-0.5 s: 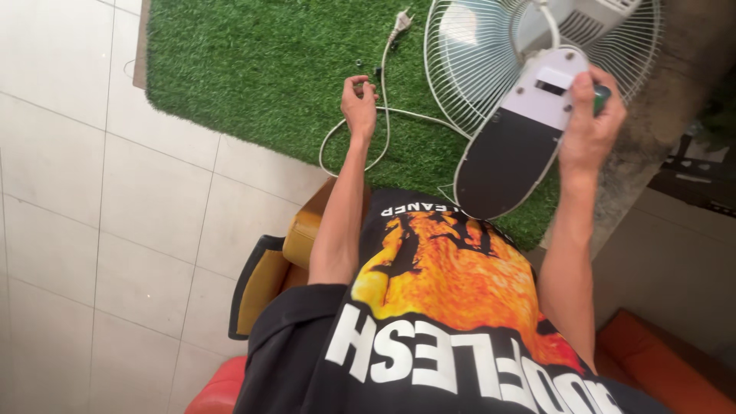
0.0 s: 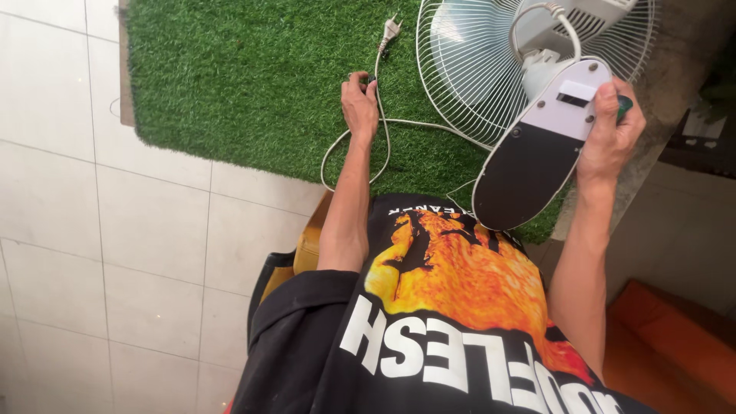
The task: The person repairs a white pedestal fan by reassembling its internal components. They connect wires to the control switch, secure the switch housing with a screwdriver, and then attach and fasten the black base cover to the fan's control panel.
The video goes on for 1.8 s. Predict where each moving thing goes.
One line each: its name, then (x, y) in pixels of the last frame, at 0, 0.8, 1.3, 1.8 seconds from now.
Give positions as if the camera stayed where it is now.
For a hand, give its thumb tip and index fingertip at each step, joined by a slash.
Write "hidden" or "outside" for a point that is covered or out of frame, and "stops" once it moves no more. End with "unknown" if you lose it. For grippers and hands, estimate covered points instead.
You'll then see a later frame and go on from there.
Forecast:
left hand: (373, 85)/(366, 79) (374, 57)/(384, 44) (376, 58)/(378, 58) (379, 58)/(383, 54)

